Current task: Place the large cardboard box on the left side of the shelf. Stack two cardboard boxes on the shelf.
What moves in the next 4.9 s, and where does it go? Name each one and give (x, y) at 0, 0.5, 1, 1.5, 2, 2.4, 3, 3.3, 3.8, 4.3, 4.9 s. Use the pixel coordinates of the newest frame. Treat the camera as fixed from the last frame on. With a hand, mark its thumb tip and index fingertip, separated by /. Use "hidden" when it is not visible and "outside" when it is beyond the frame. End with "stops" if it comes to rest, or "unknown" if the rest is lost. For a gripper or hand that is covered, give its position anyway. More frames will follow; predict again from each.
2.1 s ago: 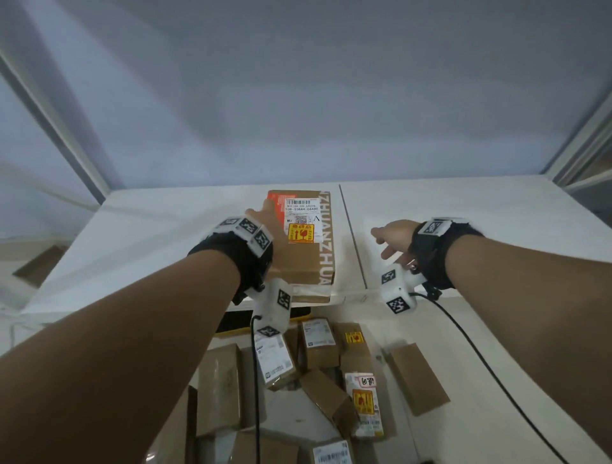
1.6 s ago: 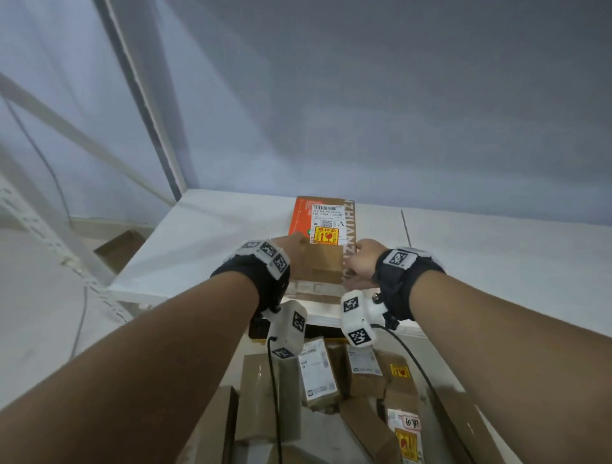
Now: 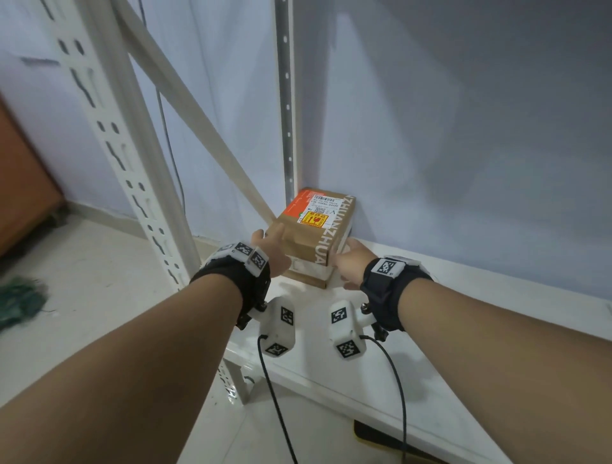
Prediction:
large cardboard box with orange patch: (314, 232) (339, 278) stops
left hand: (281, 259)/(280, 228) (354, 410)/(342, 409) outside outside outside outside outside outside outside/(544, 453) outside outside
right hand: (332, 257)/(336, 245) (390, 443)/(388, 435) outside outside outside outside outside outside outside outside outside

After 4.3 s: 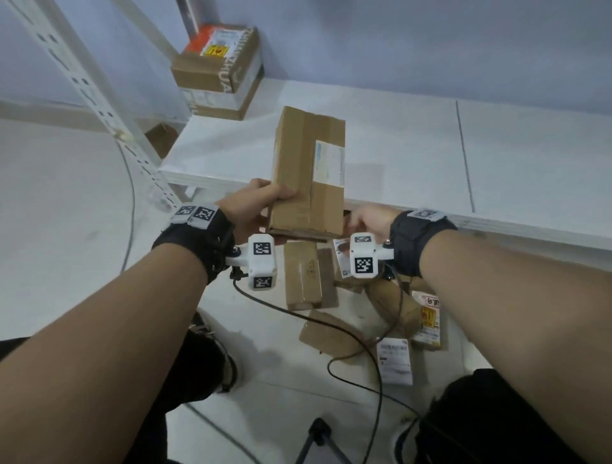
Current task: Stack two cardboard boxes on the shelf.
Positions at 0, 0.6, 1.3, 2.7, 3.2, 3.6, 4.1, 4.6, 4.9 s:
long cardboard box with white tape strip: (308, 174) (259, 234) (256, 232) (250, 225) (250, 233) (248, 233) (244, 175) (270, 56) (278, 67)
plain medium cardboard box: (302, 275) (302, 275) (302, 275) (279, 235) (279, 254) (291, 274) (309, 217) (333, 99) (326, 95)
left hand: (298, 194)/(283, 194) (253, 261)/(247, 272) (246, 258)/(245, 274) (244, 249)/(257, 259) (239, 256)/(250, 270) (236, 251)/(249, 273) (229, 197)/(238, 205) (282, 86)/(270, 118) (304, 116)/(289, 126)
right hand: (354, 232)/(344, 234) (320, 271)/(326, 281) (335, 282)/(334, 286) (288, 275)/(291, 283) (295, 268)/(302, 274) (294, 255)/(308, 261) (299, 189)/(330, 188) (309, 116)/(345, 119) (309, 123)/(339, 122)

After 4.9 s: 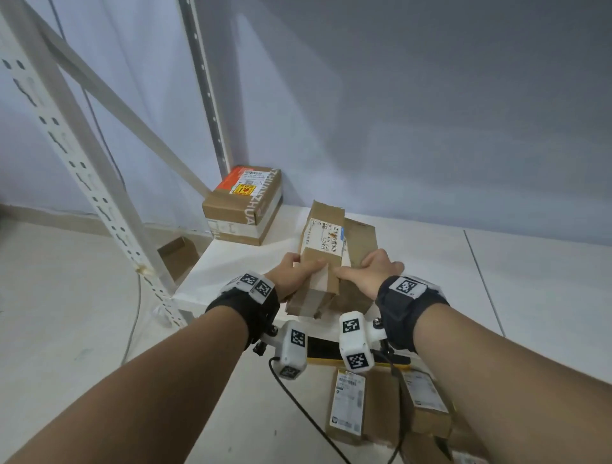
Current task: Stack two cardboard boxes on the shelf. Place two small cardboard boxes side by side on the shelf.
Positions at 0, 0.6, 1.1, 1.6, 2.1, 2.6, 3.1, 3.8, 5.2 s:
long cardboard box with white tape strip: (318, 256) (312, 253) (301, 246) (304, 245) (298, 236) (299, 220) (286, 207) (278, 200) (283, 246)
plain medium cardboard box: (356, 260) (346, 263) (337, 251) (341, 255) (331, 246) (330, 233) (317, 216) (306, 230) (306, 230)
left hand: (328, 261)/(309, 264) (327, 263)/(296, 257) (320, 264)/(286, 254) (322, 262)/(287, 251) (316, 253)/(285, 247) (307, 229)/(279, 222) (286, 223)/(280, 214) (289, 231)/(292, 208) (366, 406)/(353, 406)
right hand: (333, 270)/(361, 266) (356, 280)/(355, 282) (344, 288)/(349, 257) (340, 263)/(357, 273) (326, 256)/(348, 260) (319, 236)/(336, 230) (327, 229)/(326, 216) (322, 223)/(328, 206) (444, 432)/(444, 432)

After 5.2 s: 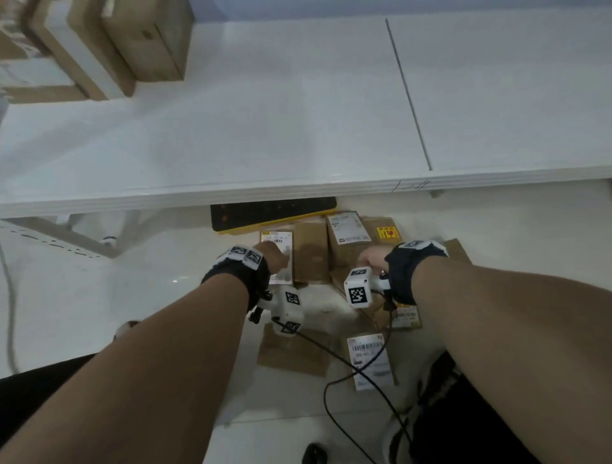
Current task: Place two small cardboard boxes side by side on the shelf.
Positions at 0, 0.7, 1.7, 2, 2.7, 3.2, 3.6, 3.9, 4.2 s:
small box with white shipping label: (277, 255) (274, 251) (286, 251) (293, 245) (260, 246) (260, 252) (247, 255) (240, 250) (273, 256)
small box with white shipping label: (348, 236) (346, 231) (323, 238) (323, 230) (286, 284) (281, 294) (271, 294) (266, 289) (288, 302)
left hand: (286, 257)/(276, 261) (298, 279)/(273, 263) (293, 259)/(274, 261) (288, 247)/(273, 254) (246, 243)/(264, 250) (243, 254)/(263, 255) (233, 257)/(250, 257) (227, 256)/(243, 254) (263, 263)/(268, 256)
right hand: (363, 258)/(365, 258) (357, 232)/(359, 241) (319, 256)/(332, 256) (323, 255)/(337, 245) (283, 264)/(289, 270) (297, 250)/(297, 245) (364, 245)/(363, 250) (354, 235)/(350, 243) (309, 230)/(320, 250)

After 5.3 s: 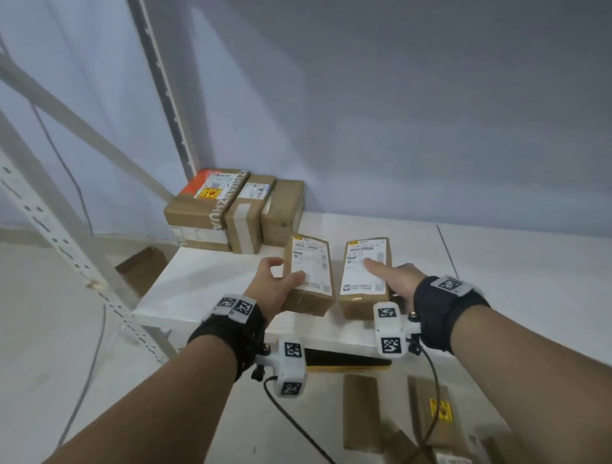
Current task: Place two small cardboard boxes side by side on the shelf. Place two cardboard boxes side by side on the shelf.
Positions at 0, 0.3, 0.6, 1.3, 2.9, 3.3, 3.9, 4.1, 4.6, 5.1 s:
small box with white shipping label: (310, 274) (327, 252) (335, 236) (316, 215) hidden hidden (314, 216) stops
small box with white shipping label: (365, 276) (364, 257) (368, 236) (347, 220) hidden hidden (347, 217) stops
small taped box with label on one face: outside outside outside outside outside outside outside (369, 444) (380, 316) (390, 269)
small oblong box with label on one face: outside outside outside outside outside outside outside (461, 453) (497, 301) (447, 265)
left hand: (306, 273)/(286, 262) (321, 242)/(313, 240) (331, 237)/(315, 225) (325, 237)/(324, 230) unknown
right hand: (358, 259)/(369, 279) (366, 246)/(370, 263) (368, 239)/(374, 236) (359, 227)/(359, 227) unknown

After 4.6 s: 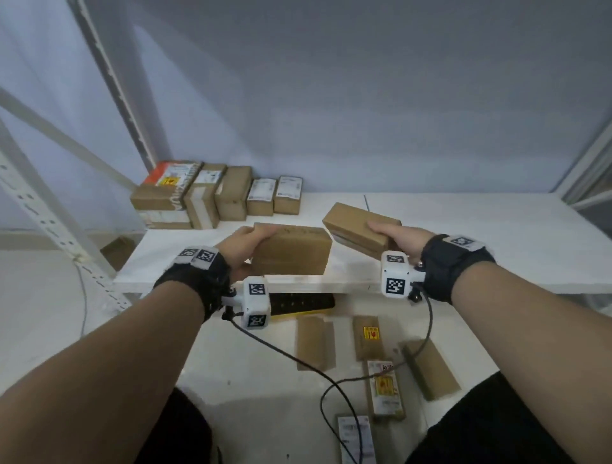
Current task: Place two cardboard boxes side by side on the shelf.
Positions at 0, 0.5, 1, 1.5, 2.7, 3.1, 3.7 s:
small taped box with label on one face: (292, 250) (311, 223) (312, 231) (312, 236) (317, 236) (323, 221) (320, 194)
small oblong box with label on one face: (361, 230) (348, 217) (360, 232) (351, 234) (347, 234) (353, 225) (346, 196)
left hand: (278, 225)/(272, 235) (312, 226)/(291, 211) (317, 254)/(295, 233) (323, 258)/(296, 244) (320, 249)/(308, 234) (318, 232)/(315, 225) (310, 213)/(314, 211)
right hand: (360, 223)/(373, 241) (339, 223)/(367, 226) (353, 246)/(386, 235) (347, 252)/(370, 237) (341, 253)/(360, 234) (352, 239)/(359, 236) (348, 210)/(350, 206)

